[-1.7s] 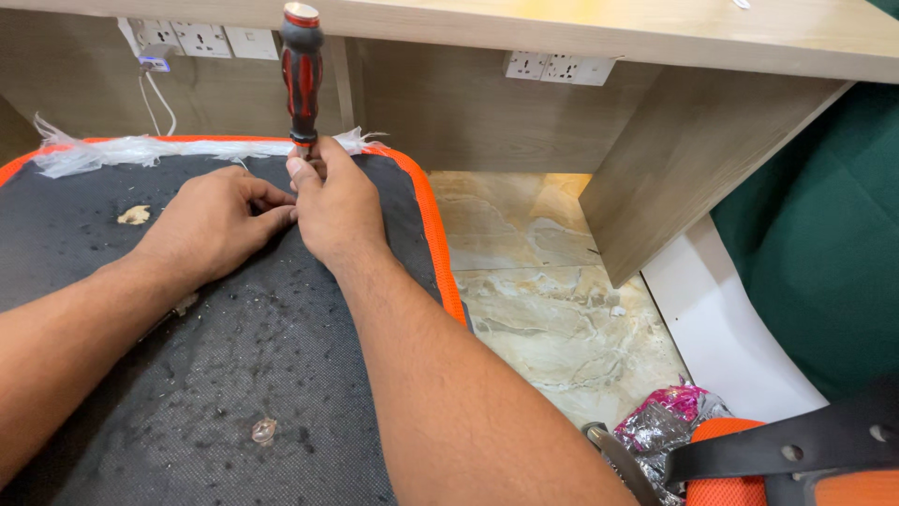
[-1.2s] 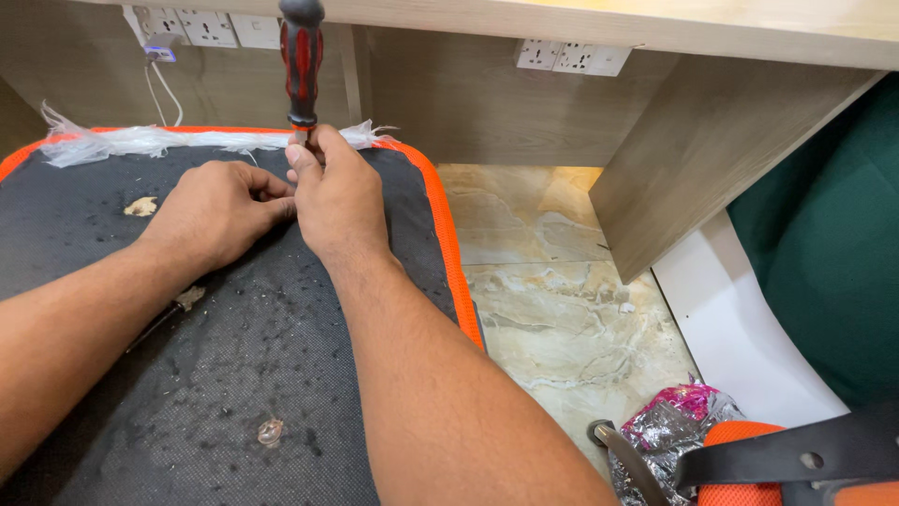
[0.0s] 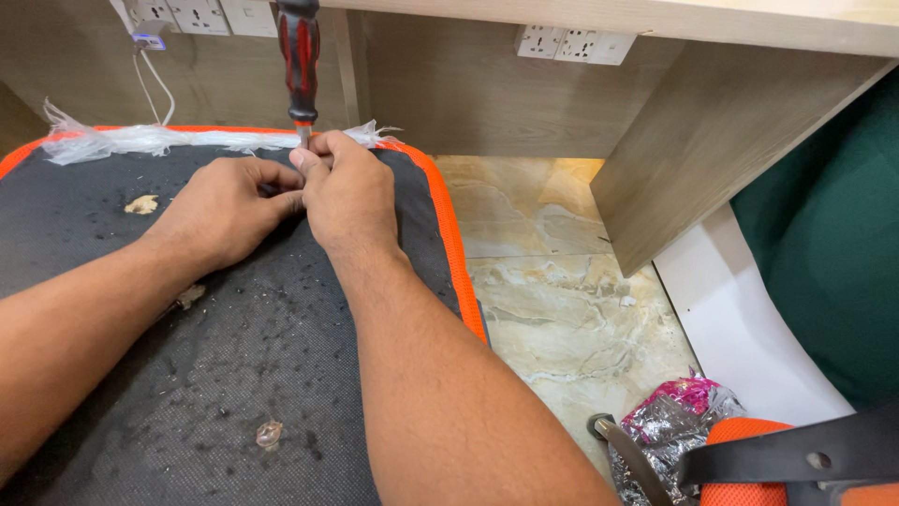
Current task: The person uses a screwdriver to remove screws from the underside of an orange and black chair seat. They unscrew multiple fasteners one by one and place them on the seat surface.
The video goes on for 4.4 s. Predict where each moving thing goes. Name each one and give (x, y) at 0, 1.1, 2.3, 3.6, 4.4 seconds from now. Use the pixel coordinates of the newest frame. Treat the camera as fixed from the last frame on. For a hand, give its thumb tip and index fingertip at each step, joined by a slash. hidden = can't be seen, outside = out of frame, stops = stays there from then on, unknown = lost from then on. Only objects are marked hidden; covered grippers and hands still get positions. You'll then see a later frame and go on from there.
red and black screwdriver: (301, 87) (293, 95) (374, 208) (324, 207) (347, 130)
orange and black chair seat: (236, 349) (236, 349) (230, 394) (274, 334) (293, 334)
left hand: (305, 198)/(300, 193) (311, 196)/(303, 183) (89, 225)/(70, 196) (109, 223)/(122, 249) (18, 237)/(66, 236)
right hand: (299, 154)/(307, 154) (290, 150)/(300, 145) (413, 250)/(416, 247) (403, 241)/(414, 236) (406, 175)/(415, 180)

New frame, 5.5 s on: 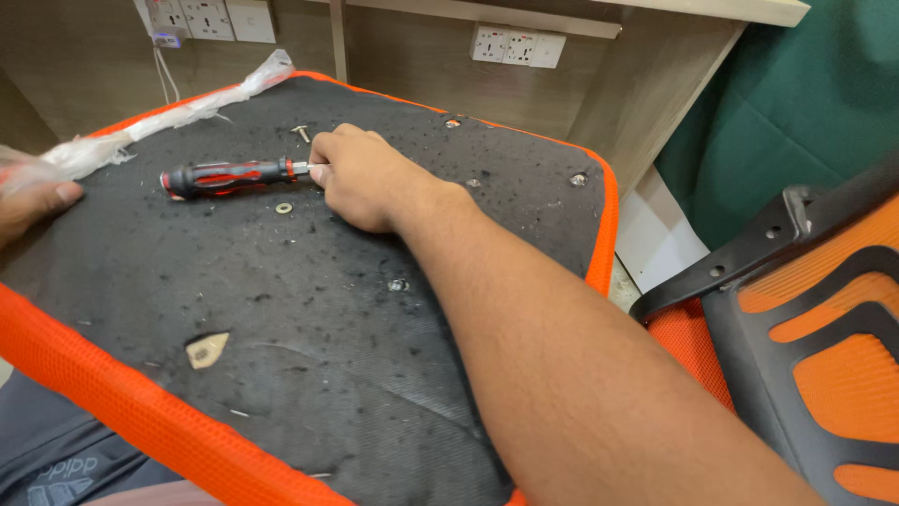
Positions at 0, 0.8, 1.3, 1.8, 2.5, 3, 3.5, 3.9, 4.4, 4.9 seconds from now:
red and black screwdriver: (256, 174) (231, 186) (198, 180) (248, 165) (225, 169) (254, 100) (273, 76) (284, 57) (227, 22) (152, 41)
orange and black chair seat: (330, 260) (323, 263) (305, 256) (318, 250) (308, 240) (300, 237) stops
long dark bolt: (315, 207) (315, 207) (315, 207) (315, 207) (315, 207) (315, 207) (290, 195) (141, 211) (144, 216) (84, 202)
left hand: (71, 197)/(90, 198) (112, 182)/(68, 178) (49, 212)/(25, 190) (238, 222)/(237, 179) (288, 243)/(285, 198) (298, 214)/(288, 168) (261, 204)/(251, 201) (143, 202)/(159, 201) (145, 231)/(162, 220) (125, 229)/(122, 211)
right hand: (316, 173)/(318, 175) (298, 177)/(303, 181) (273, 176)/(282, 182) (341, 184)/(342, 190) (289, 194)/(313, 181) (313, 141)/(327, 145) (324, 132)/(333, 142) (313, 116)/(322, 131) (217, 64)/(209, 73) (177, 112)/(156, 111)

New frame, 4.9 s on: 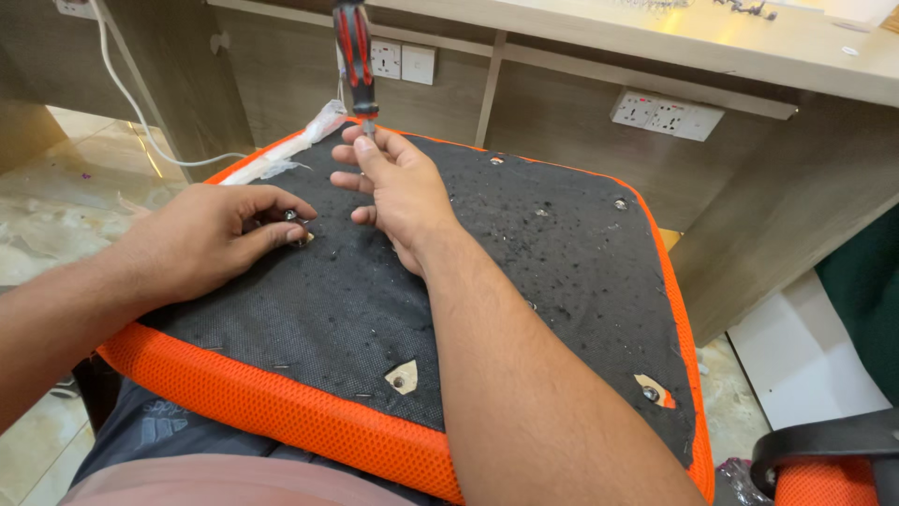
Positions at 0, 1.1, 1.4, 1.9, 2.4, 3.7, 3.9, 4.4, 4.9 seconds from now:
red and black screwdriver: (361, 84) (343, 92) (316, 90) (306, 95) (309, 98) (294, 102) (297, 104) (267, 108) (281, 100)
long dark bolt: (296, 222) (307, 222) (312, 222) (314, 227) (313, 230) hidden hidden hidden (301, 237)
left hand: (304, 236)/(303, 219) (303, 235)/(281, 228) (303, 233)/(281, 230) (306, 236)/(285, 230) (307, 239)/(285, 236) (297, 232)/(288, 214) (299, 235)/(278, 225) (293, 237)/(266, 228) (282, 237)/(270, 229)
right hand: (365, 144)/(348, 140) (312, 141)/(307, 145) (296, 148)/(297, 150) (297, 161)/(297, 158) (289, 166)/(304, 174) (276, 173)/(305, 177) (281, 177)/(294, 182) (275, 186)/(282, 184) (284, 172)/(273, 166)

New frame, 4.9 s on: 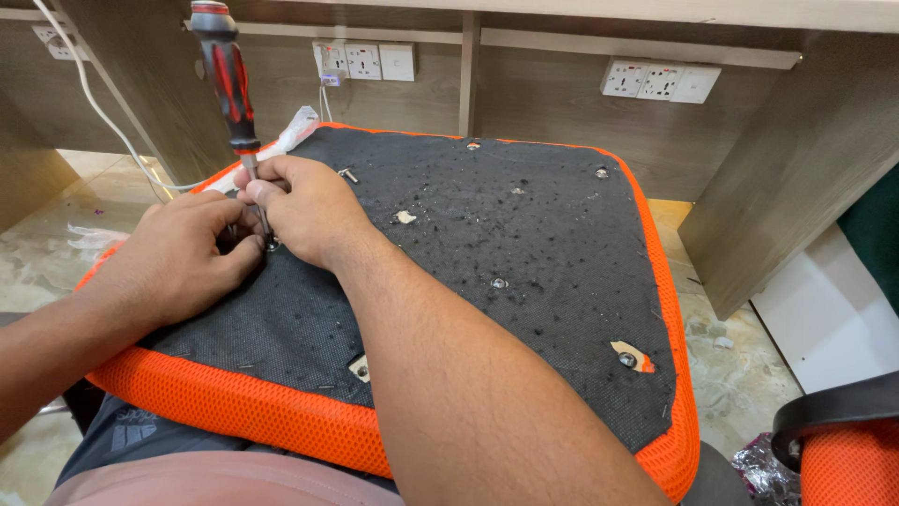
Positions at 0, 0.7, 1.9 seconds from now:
left hand: (253, 248)/(242, 242) (248, 239)/(250, 226) (244, 246)/(248, 221)

